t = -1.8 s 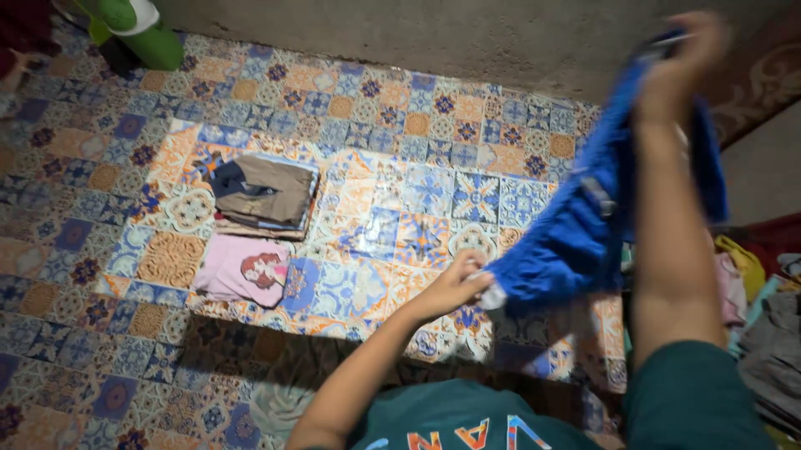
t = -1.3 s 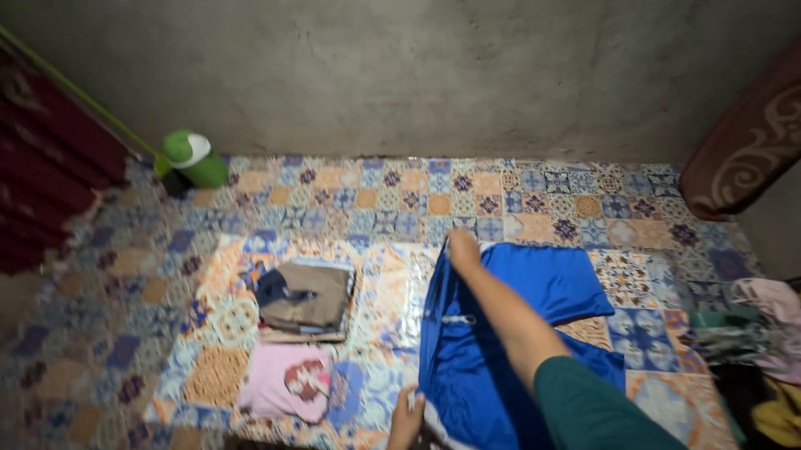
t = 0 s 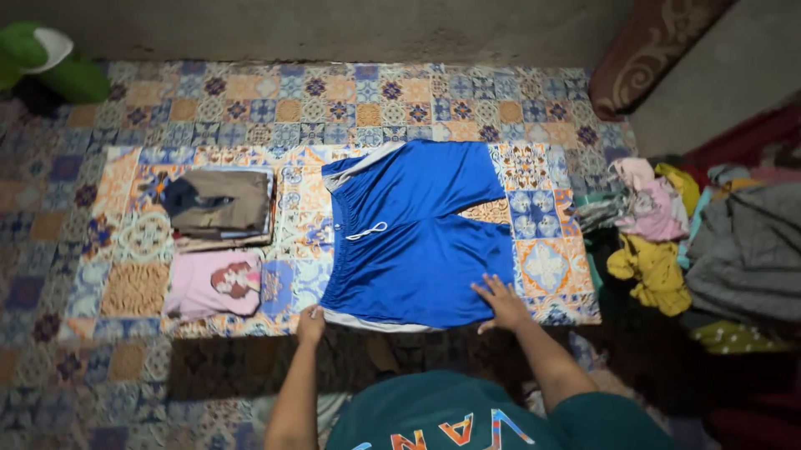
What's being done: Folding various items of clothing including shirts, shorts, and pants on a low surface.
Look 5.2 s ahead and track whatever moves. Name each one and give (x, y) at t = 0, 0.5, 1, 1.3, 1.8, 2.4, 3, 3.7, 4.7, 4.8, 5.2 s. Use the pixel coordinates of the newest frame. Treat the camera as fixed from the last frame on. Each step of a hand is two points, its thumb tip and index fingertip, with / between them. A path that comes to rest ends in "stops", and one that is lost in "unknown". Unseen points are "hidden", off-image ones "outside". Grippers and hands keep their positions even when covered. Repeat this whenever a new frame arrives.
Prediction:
blue shorts with white stripes: (416, 238) (420, 253) (411, 246) (414, 239) (407, 230) (404, 226) (407, 228) (413, 246) (392, 247) stops
left hand: (323, 301)/(315, 299) (313, 330)/(323, 328) (294, 292)/(297, 287) (299, 238)/(303, 235) (325, 225)/(317, 226) (330, 230)/(311, 230) (349, 258)/(325, 259) (417, 288)/(414, 264) (390, 265)/(382, 251) (388, 267)/(380, 254) (403, 277)/(399, 253)
right hand: (480, 333)/(472, 284) (500, 332)/(484, 322) (500, 287)/(496, 280) (484, 205)/(484, 207) (448, 204)/(450, 180) (460, 161)/(468, 146) (482, 220)/(499, 218) (490, 261)/(507, 254) (401, 310)/(397, 275) (395, 313)/(391, 278) (423, 275)/(428, 261)

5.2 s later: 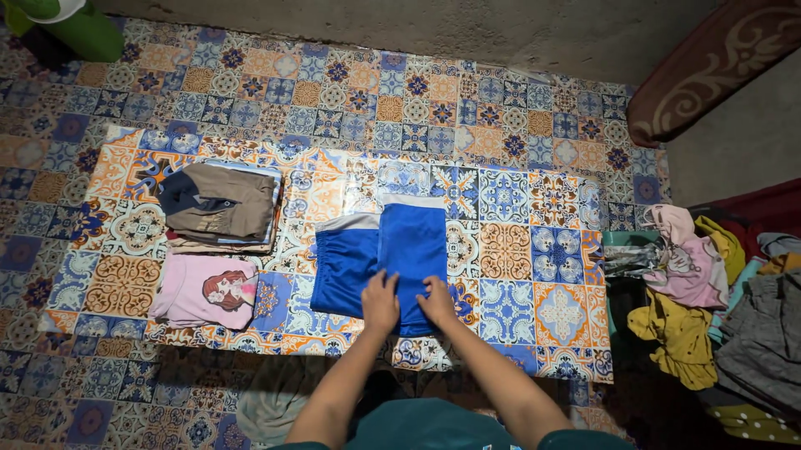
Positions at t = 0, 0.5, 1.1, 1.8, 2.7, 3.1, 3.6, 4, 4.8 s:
blue shorts with white stripes: (390, 256) (387, 256) (383, 267) (392, 269) (380, 256) (385, 271) (408, 300) (419, 339) (240, 335)
left hand: (396, 298)/(395, 272) (413, 301)/(405, 274) (439, 253)/(436, 240) (372, 254)/(361, 234) (383, 255)/(372, 231) (375, 259)/(345, 243) (391, 273)/(410, 278) (381, 300)/(404, 291) (218, 314)/(225, 300)
right hand: (417, 294)/(424, 281) (429, 295)/(449, 281) (429, 311)/(437, 294) (393, 327)/(389, 299) (377, 293)/(388, 258) (407, 288)/(424, 273) (429, 300)/(418, 287) (443, 319)/(424, 313) (303, 337)/(298, 328)

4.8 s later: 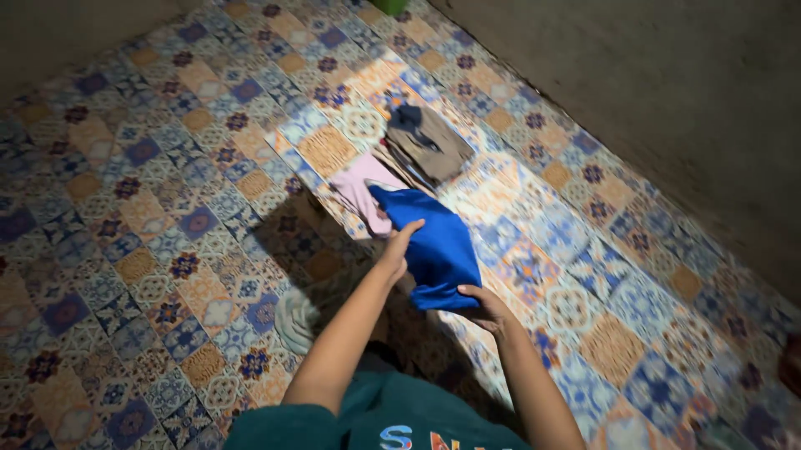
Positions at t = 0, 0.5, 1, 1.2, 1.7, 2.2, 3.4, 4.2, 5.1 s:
blue shorts with white stripes: (436, 247) (358, 173) (331, 167) (325, 165) (315, 134) stops
left hand: (422, 223)/(425, 219) (336, 151)/(331, 149) (334, 184)/(301, 184) (325, 180)/(298, 181) (326, 198)/(301, 185) (363, 276)/(351, 253) (538, 303)/(542, 269) outside/(701, 431) outside
right hand: (460, 287)/(447, 281) (387, 195)/(385, 200) (369, 187)/(381, 181) (360, 181)/(373, 175) (364, 193)/(384, 176) (463, 314)/(485, 298) (562, 357)/(602, 353) outside outside

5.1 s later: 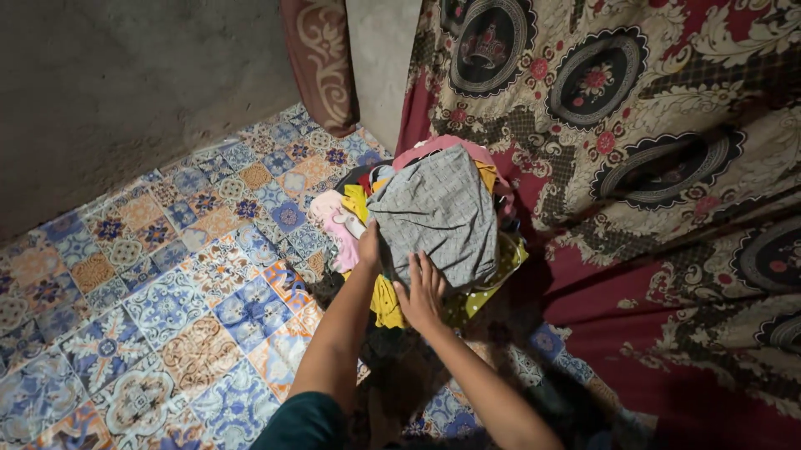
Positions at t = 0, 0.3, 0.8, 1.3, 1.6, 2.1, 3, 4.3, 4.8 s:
gray checked pants: (438, 212) (440, 222) (377, 310) (282, 415) outside outside outside (106, 439) outside
left hand: (372, 219)/(383, 227) (369, 235)/(377, 237) (396, 288)/(369, 259) (314, 363)/(301, 326) (249, 417)/(255, 349) outside outside outside outside
right hand: (396, 283)/(412, 252) (396, 282)/(411, 254) (363, 330)/(402, 304) (306, 400)/(334, 367) (275, 413)/(302, 378) outside/(121, 435) (153, 358)/(141, 339) (229, 361)/(255, 359) (292, 378)/(311, 367)

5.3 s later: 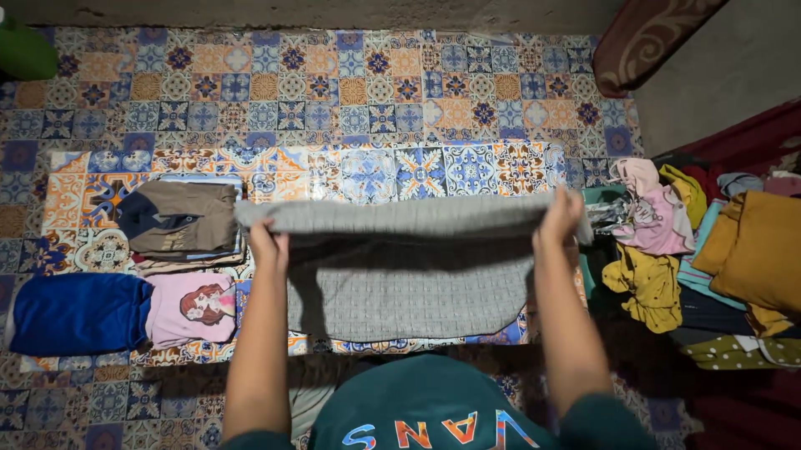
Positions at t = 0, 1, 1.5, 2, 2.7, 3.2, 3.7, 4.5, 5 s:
gray checked pants: (411, 256) (412, 230) (417, 237) (415, 241) (418, 243) (413, 252) (402, 229) (388, 205) (401, 229)
left hand: (269, 216)/(270, 209) (315, 286)/(286, 265) (314, 293)/(286, 269) (372, 292)/(369, 260) (294, 287)/(298, 294) (279, 317)/(254, 338) (243, 264)/(249, 261) (340, 266)/(347, 236) (345, 295)/(349, 264)
right hand: (562, 184)/(562, 196) (542, 268)/(562, 264) (544, 294)/(568, 288) (492, 250)/(509, 227) (531, 302)/(544, 319) (545, 321)/(555, 313) (568, 271)/(565, 251) (481, 226)/(469, 205) (496, 267)/(480, 253)

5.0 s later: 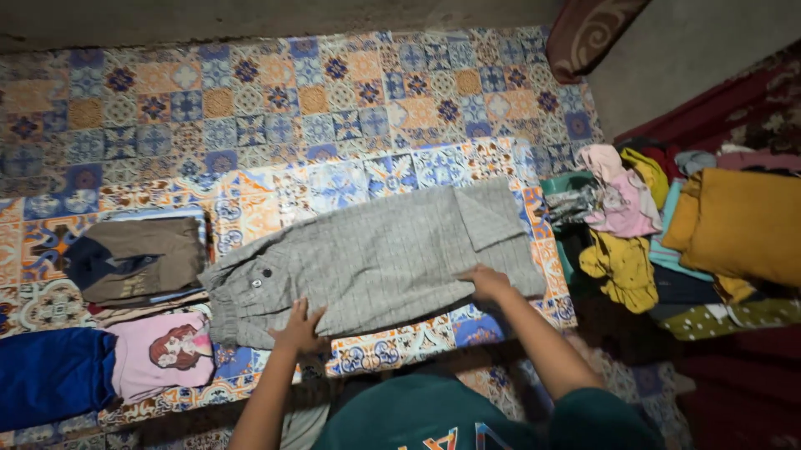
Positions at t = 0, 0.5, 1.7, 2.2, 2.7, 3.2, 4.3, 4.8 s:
gray checked pants: (376, 262) (390, 273) (385, 280) (336, 297) (324, 292) (319, 289) (325, 290) (334, 293)
left hand: (323, 341)/(325, 307) (364, 302)/(339, 274) (430, 324)/(419, 293) (371, 286)/(374, 281) (341, 286)/(325, 267) (338, 288)/(312, 280) (367, 321)/(346, 302) (377, 318)/(359, 296)
right hand: (476, 290)/(459, 276) (507, 232)/(529, 203) (509, 275)/(534, 265) (412, 277)/(419, 242) (338, 331)/(336, 304) (367, 291)/(372, 262) (405, 282)/(431, 257) (409, 275)/(413, 247)

